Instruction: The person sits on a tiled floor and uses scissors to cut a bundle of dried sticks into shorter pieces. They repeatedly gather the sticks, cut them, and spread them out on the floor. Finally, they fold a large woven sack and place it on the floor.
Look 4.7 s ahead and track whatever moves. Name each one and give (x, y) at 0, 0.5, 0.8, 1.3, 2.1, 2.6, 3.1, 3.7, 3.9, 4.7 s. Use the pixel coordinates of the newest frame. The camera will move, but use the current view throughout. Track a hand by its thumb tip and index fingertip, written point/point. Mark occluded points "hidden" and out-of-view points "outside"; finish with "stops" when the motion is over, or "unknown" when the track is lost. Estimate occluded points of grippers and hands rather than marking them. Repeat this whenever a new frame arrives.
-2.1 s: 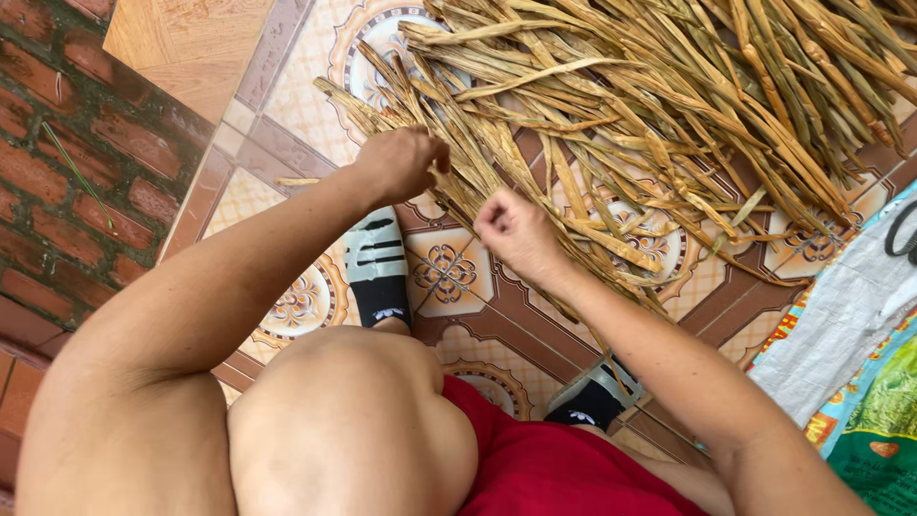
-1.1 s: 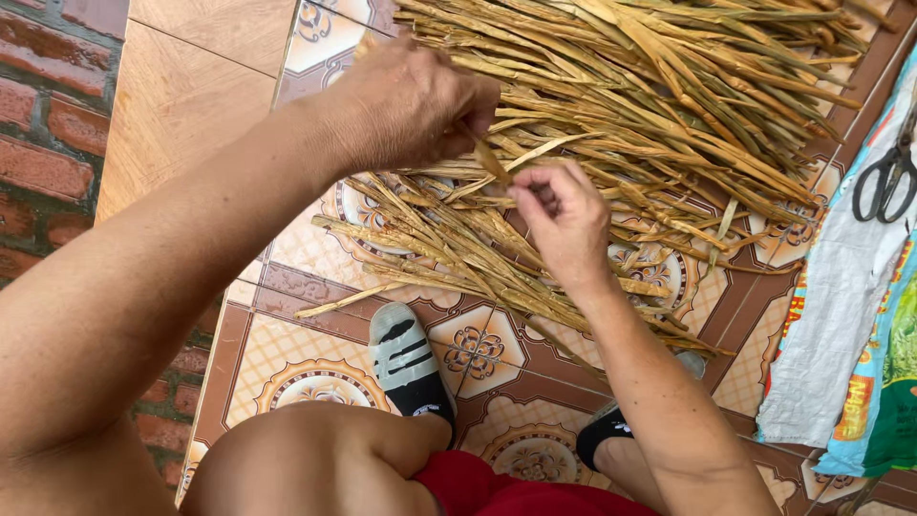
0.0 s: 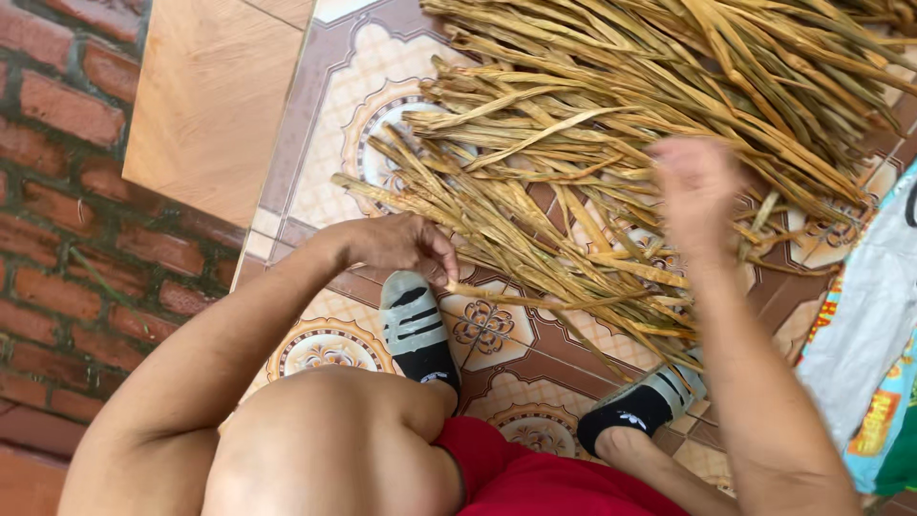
black metal scissors: outside outside outside outside outside outside (736, 186) (601, 216) (596, 221) (523, 192)
dried stalk with a dark tip: hidden (524, 249) (515, 237) (459, 198) (486, 203) (500, 202) (510, 219) (501, 226) (503, 228) (470, 249)
left hand: (441, 278)/(452, 275) (443, 192)/(442, 185) (439, 174)/(447, 164) (433, 175)/(441, 160) (470, 181)/(475, 185) (504, 198)/(505, 194) (515, 202)/(513, 201) (521, 219)/(518, 204) (521, 227)/(517, 213) (430, 199)/(432, 212)
right hand: (669, 167)/(665, 166) (507, 217)/(511, 210) (517, 209)/(519, 201) outside (910, 202)/outside outside (719, 209)/(747, 177) (606, 265)/(607, 209) (605, 264)/(601, 219) (539, 220)/(542, 188)

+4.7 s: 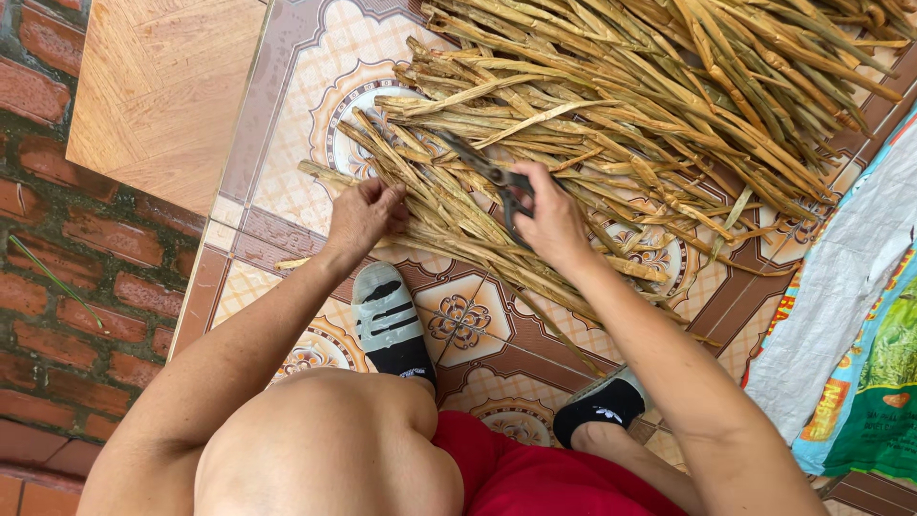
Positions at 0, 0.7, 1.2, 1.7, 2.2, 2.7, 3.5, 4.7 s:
black metal scissors: (499, 178) (864, 182) (659, 134) (565, 175) (624, 124) (575, 169) (632, 71) (613, 120)
small bundle of dried stalks: (487, 229) (497, 234) (498, 235) (496, 226) (493, 238) (499, 244) (503, 232) (505, 227)
left hand: (401, 184)/(404, 198) (451, 168)/(453, 143) (456, 181)/(451, 155) (463, 168)/(502, 133) (434, 206)/(462, 180) (450, 195)/(468, 185) (451, 179)/(465, 164) (466, 125)/(483, 61)
right hand: (515, 207)/(518, 174) (814, 174)/(854, 151) (645, 153)/(676, 126) (577, 200)/(589, 169) (608, 146)/(638, 120) (574, 189)/(590, 156) (623, 102)/(638, 67) (615, 155)/(635, 121)

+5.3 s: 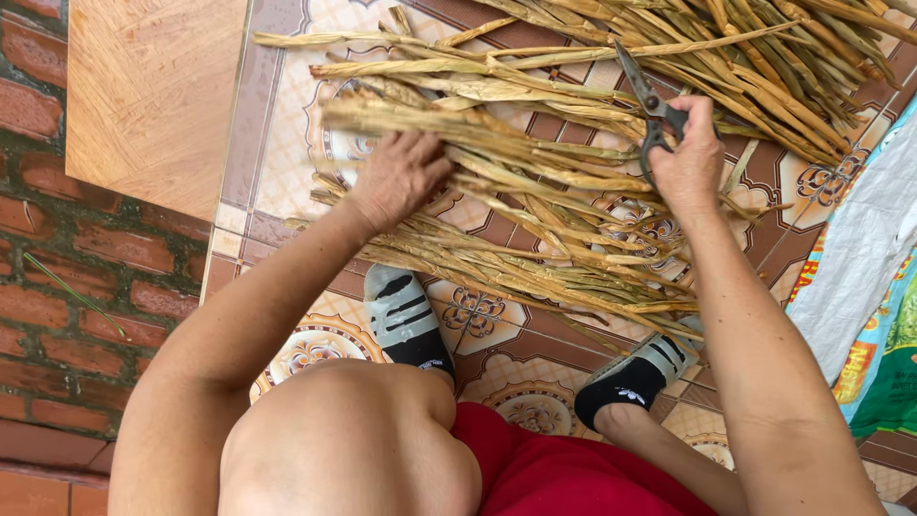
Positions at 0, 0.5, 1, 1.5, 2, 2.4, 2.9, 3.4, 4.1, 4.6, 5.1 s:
black metal scissors: (653, 106) (576, 146) (612, 138) (612, 110) (610, 94) (627, 40) (691, 99) (612, 106) (625, 30) (650, 10) outside
small bundle of dried stalks: (502, 222) (506, 224) (503, 222) (504, 212) (515, 211) (515, 211) (522, 218) (510, 213) (531, 211) stops
long dried stalk: (430, 50) (430, 50) (397, 1) outside outside outside hidden hidden hidden hidden hidden
long flat dried stalk: hidden hidden hidden hidden hidden hidden hidden hidden (555, 17) outside outside
left hand: (448, 189)/(444, 169) (451, 174)/(462, 134) (345, 47)/(321, 18) (336, 35)/outside (369, 30)/(368, 23) outside (447, 95)/(450, 37) (473, 148)/(491, 91) (463, 43)/(463, 30) unknown
right hand: (642, 136)/(675, 108) (566, 178)/(598, 150) (586, 170)/(615, 143) (600, 132)/(631, 102) (586, 123)/(625, 90) (593, 78)/(636, 23) (670, 141)/(707, 102) (616, 133)/(638, 100) (617, 70)/(650, 29) (625, 59)/(666, 20) (525, 11)/outside

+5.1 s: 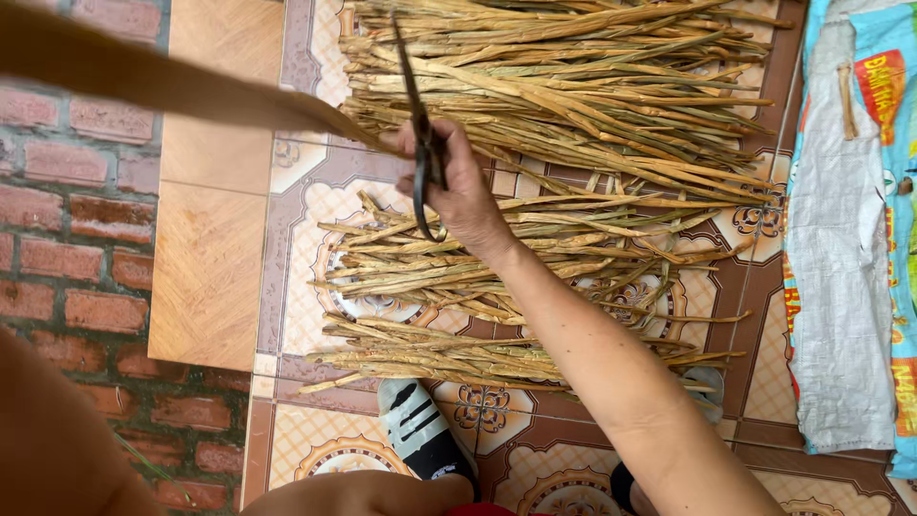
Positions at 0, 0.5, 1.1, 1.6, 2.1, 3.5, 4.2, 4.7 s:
black metal scissors: (423, 129) (809, 101) (563, 98) (561, 112) (553, 160) (577, 77) (659, 201) (773, 230)
large pile of dried stalks: (559, 86) (559, 86) (540, 93) (535, 115) (536, 122) (547, 119) (532, 127) (518, 79)
long flat dried stalk: (215, 97) (520, 132) hidden hidden hidden hidden hidden hidden
right hand: (409, 179)/(424, 130) (750, 153)/(784, 117) (564, 142)/(579, 112) (558, 149)/(579, 117) (568, 188)/(572, 152) (580, 113)/(594, 77) (666, 217)/(670, 178) (784, 256)/(795, 231)

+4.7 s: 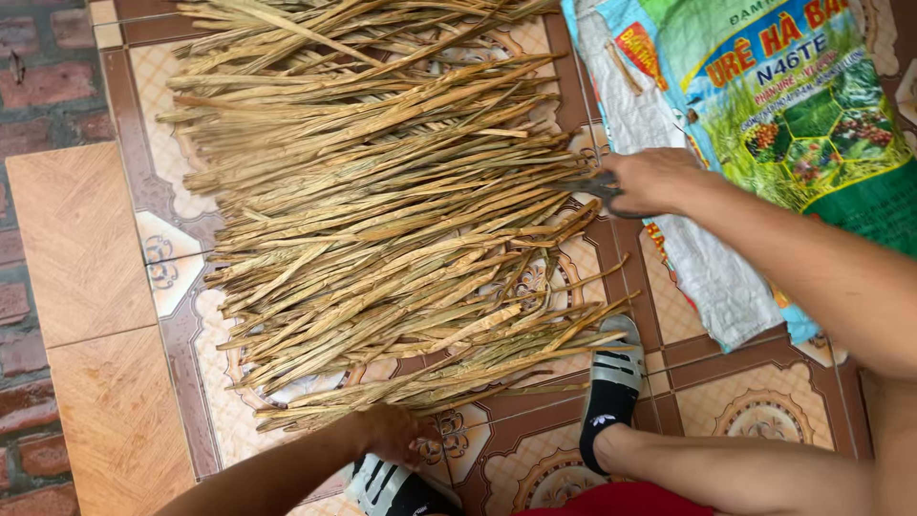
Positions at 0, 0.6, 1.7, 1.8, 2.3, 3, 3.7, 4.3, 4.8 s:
black metal scissors: (599, 186) (713, 139) (713, 156) (697, 161) (718, 154) (690, 153) (642, 172) (628, 196) (658, 172)
green printed woven sack: (767, 129) (767, 129) (767, 129) (767, 129) (767, 129) (745, 135) (732, 146) (732, 136) (738, 141)
left hand: (422, 471)/(443, 436) (450, 413)/(453, 382) (471, 414)/(472, 379) (472, 413)/(476, 376) (472, 410)/(473, 374) (471, 408)/(472, 374) (471, 406)/(469, 377) (478, 406)/(476, 375) (474, 398)/(471, 377)
right hand: (614, 204)/(615, 181) (712, 165)/(740, 139) (699, 167)/(697, 163) (692, 177)/(691, 170) (698, 182)/(725, 160) (690, 175)/(708, 151) (637, 201)/(657, 165) (611, 237)/(646, 184) (643, 213)/(673, 166)

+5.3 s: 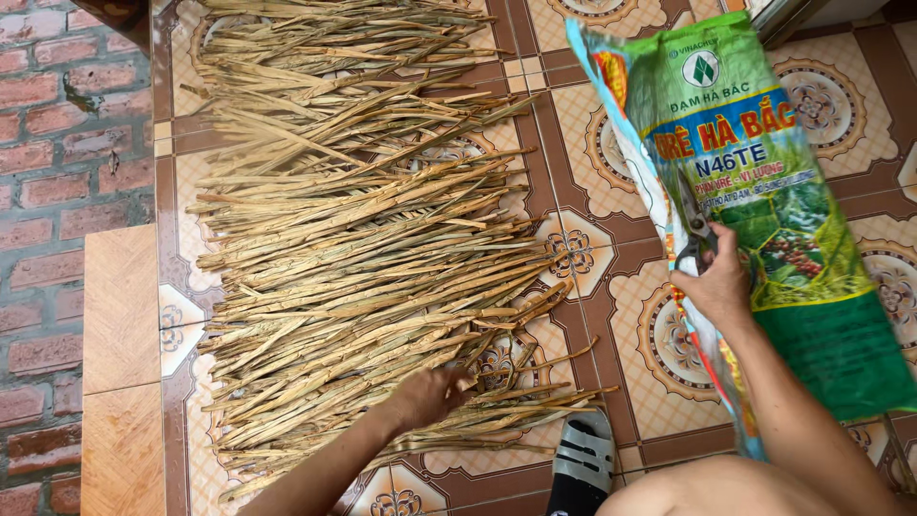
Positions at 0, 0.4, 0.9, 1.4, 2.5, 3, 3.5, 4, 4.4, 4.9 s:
black metal scissors: (696, 229) (579, 350) (634, 267) (591, 315) (633, 249) (655, 222) (588, 273) (595, 265) (608, 313) (624, 374)
green printed woven sack: (738, 229) (543, 241) (515, 278) (544, 251) (568, 255) (578, 243) (577, 247) (583, 235) (614, 200) (625, 254)
left hand: (466, 399)/(468, 381) (425, 283)/(441, 239) (433, 307)/(424, 300) (444, 278)/(428, 244) (486, 256)/(504, 220) (495, 265)/(496, 228) (415, 234)/(353, 221) (433, 226)/(429, 213) (605, 275)/(563, 218) (652, 302)/(626, 252)
right hand: (673, 274)/(709, 230) (599, 391)/(585, 330) (631, 329)/(633, 262) (601, 343)/(597, 303) (632, 282)/(640, 237) (639, 259)/(660, 215) (585, 304)/(591, 261) (590, 298)/(603, 252) (577, 302)/(585, 261) (611, 382)/(600, 354)

